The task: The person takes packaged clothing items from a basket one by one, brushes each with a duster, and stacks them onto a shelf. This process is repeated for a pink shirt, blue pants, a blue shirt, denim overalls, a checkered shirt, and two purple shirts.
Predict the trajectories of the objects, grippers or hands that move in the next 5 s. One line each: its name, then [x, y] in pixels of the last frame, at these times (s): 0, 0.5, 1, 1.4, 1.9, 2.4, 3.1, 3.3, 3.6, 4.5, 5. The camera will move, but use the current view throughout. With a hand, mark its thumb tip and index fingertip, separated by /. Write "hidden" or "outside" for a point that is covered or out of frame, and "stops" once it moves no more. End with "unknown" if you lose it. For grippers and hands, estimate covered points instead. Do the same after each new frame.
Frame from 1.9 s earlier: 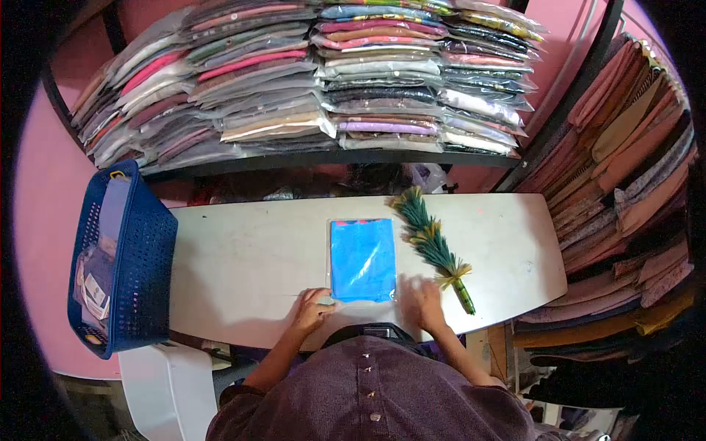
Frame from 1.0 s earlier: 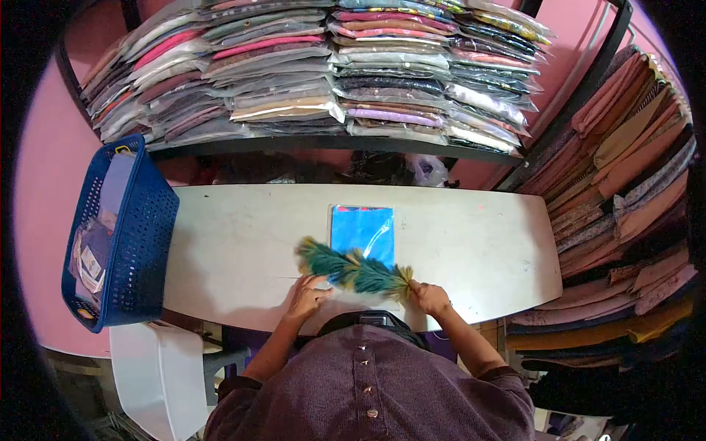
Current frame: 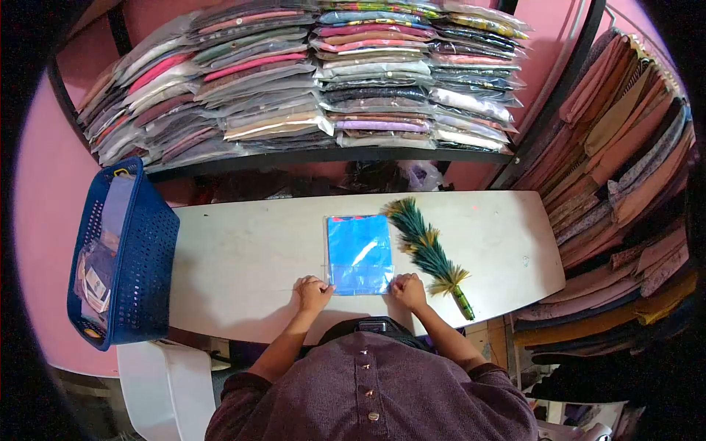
bagged bright blue T-shirt: [360, 255] [359, 254] [360, 251] [353, 284] [354, 285] [355, 284] [373, 247] [379, 227] [397, 149] outside outside
green feather duster: [430, 256] [430, 256] [430, 256] [430, 256] [381, 302] [417, 261] [421, 236] stops
left hand: [334, 288]/[325, 290] [337, 299]/[336, 279] [325, 263]/[319, 263] [323, 263]/[321, 265] [321, 270]/[318, 268] [322, 269]/[320, 268] [325, 219]/[326, 218] [330, 194]/[334, 195] [362, 98]/[359, 84] outside outside
right hand: [394, 284]/[398, 285] [382, 298]/[381, 277] [394, 261]/[393, 259] [407, 257]/[420, 241] [429, 320]/[422, 312] [437, 300]/[437, 290] [402, 285]/[401, 267] [408, 272]/[408, 255] [425, 210]/[424, 193] outside outside

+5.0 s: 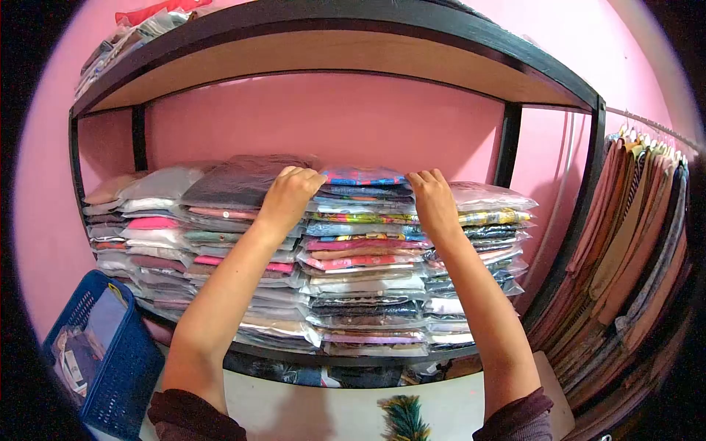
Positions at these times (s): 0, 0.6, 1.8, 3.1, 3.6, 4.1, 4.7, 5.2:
bagged denim garment with striped sash: [75, 361] [75, 361] [75, 361] [83, 367] [70, 362] [57, 341] outside outside
left hand: [310, 186]/[323, 177] [288, 431]/[273, 405] outside [72, 368]/[69, 366] [65, 360]/[66, 362] unknown
right hand: [418, 190]/[410, 176] [422, 435]/[424, 423] outside outside outside outside outside outside

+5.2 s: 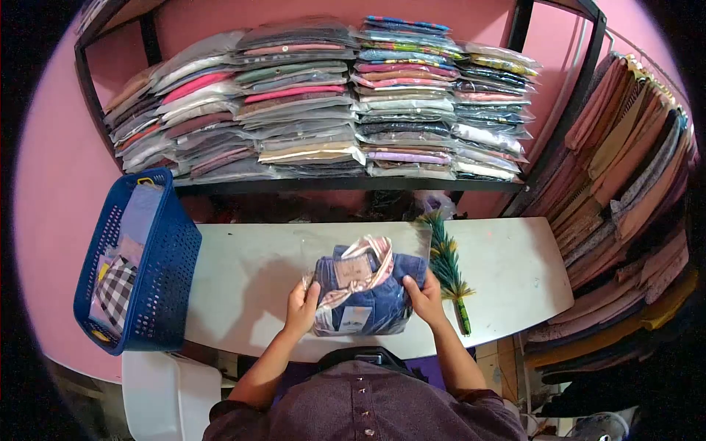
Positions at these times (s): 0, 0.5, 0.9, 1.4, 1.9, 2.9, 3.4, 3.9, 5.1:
green feather duster: [448, 270] [445, 265] [398, 274] [365, 319] [379, 306] [460, 267] [460, 267] [460, 267] [378, 289]
bagged denim garment with striped sash: [364, 289] [373, 285] [373, 285] [373, 285] [373, 285] [370, 286] [371, 269] [373, 275] [373, 277]
left hand: [316, 282]/[321, 276] [333, 312]/[319, 305] [337, 330]/[329, 324] [337, 333]/[328, 326] [338, 332]/[330, 326] [344, 257]/[330, 255] [336, 233]/[340, 235] [339, 320]/[349, 320] [345, 324]/[349, 324]
right hand: [404, 277]/[403, 266] [447, 296]/[465, 281] [433, 307]/[436, 302] [415, 319]/[417, 311] [424, 324]/[427, 315] [391, 261]/[404, 257] [411, 233]/[407, 237] [407, 315]/[403, 314] [423, 307]/[425, 304]

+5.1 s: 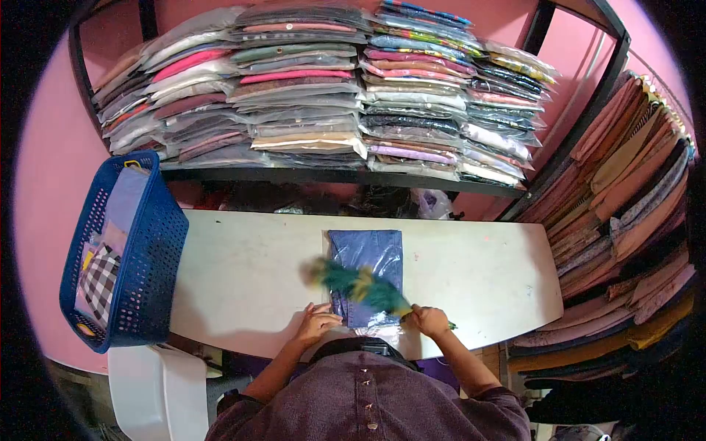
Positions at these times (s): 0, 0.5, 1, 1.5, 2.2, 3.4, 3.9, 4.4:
green feather duster: [372, 291] [452, 275] [452, 275] [452, 275] [449, 272] [445, 274] [440, 253] [440, 253]
bagged denim garment with striped sash: [366, 276] [366, 276] [371, 270] [360, 289] [358, 284] [358, 284] [357, 287] [370, 277]
left hand: [335, 324]/[339, 324] [336, 322]/[339, 322] [332, 289]/[338, 289] [326, 242]/[330, 243] [336, 327]/[325, 304] [330, 316]/[309, 298] [332, 304]/[323, 295] [346, 299]/[334, 279]
right hand: [416, 311]/[418, 308] [419, 321]/[428, 303] [418, 293]/[417, 290] [400, 242]/[399, 244] [452, 315]/[463, 311] [443, 312]/[454, 302] [380, 314]/[387, 303] [395, 309]/[402, 289]

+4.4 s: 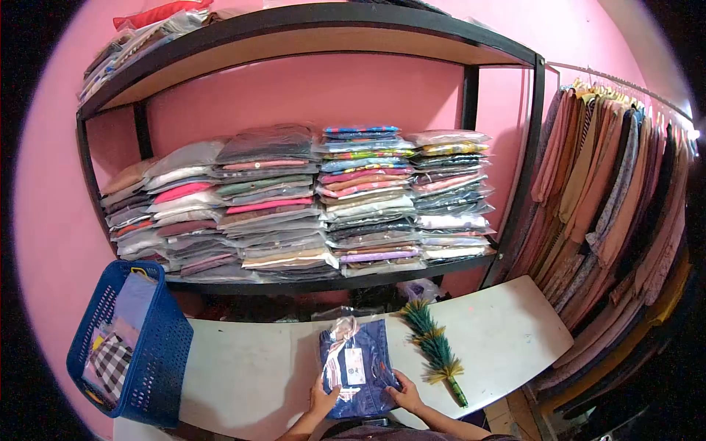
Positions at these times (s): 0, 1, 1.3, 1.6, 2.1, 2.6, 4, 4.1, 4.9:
bagged denim garment with striped sash: [357, 365] [304, 244] [283, 166] [260, 100] [265, 140] stops
left hand: [340, 386]/[327, 370] [282, 291]/[263, 272] [253, 203]/[233, 180] [232, 111]/[216, 91] [241, 135]/[226, 131] [233, 160]/[238, 145] [301, 436]/[276, 423] [302, 437]/[276, 423] [106, 376]/[98, 378]
right hand: [387, 388]/[390, 371] [359, 295]/[362, 270] [332, 207]/[339, 182] [294, 112]/[299, 92] [296, 128]/[308, 117] [294, 145]/[291, 137] [404, 406]/[404, 390] [404, 407]/[404, 390] [358, 415]/[366, 401]

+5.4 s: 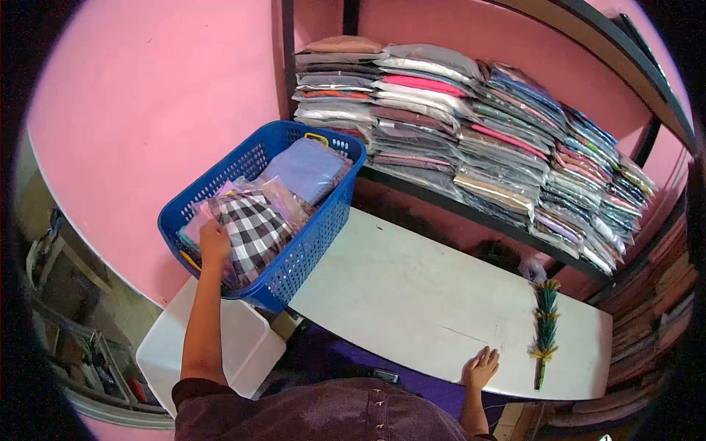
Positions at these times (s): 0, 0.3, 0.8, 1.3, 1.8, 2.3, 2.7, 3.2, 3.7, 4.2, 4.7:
green feather duster: [545, 330] [545, 330] [545, 330] [545, 330] [545, 330] [545, 330] [541, 331] [527, 319] [551, 335] [557, 339] [557, 339]
bagged pink and checkered shirt: [248, 233] [248, 232] [283, 163] [490, 315] [497, 346] [511, 295] [494, 320] stops
left hand: [225, 233]/[217, 228] [239, 231]/[235, 226] [292, 221]/[280, 222] [482, 335]/[481, 333] [489, 328]/[487, 322] [488, 313]/[488, 311] [447, 364]/[452, 364] [449, 366]/[450, 365] [447, 365]/[452, 365] [460, 343]/[454, 344] [460, 345]/[453, 346]
right hand: [478, 358]/[488, 349] [477, 360]/[489, 349] [476, 360]/[490, 348] [542, 331]/[558, 299] [552, 341]/[561, 324] [564, 333]/[581, 309] [541, 363]/[548, 359] [537, 345]/[538, 351] [550, 365]/[553, 369] [524, 354]/[520, 356] [525, 346]/[524, 352]

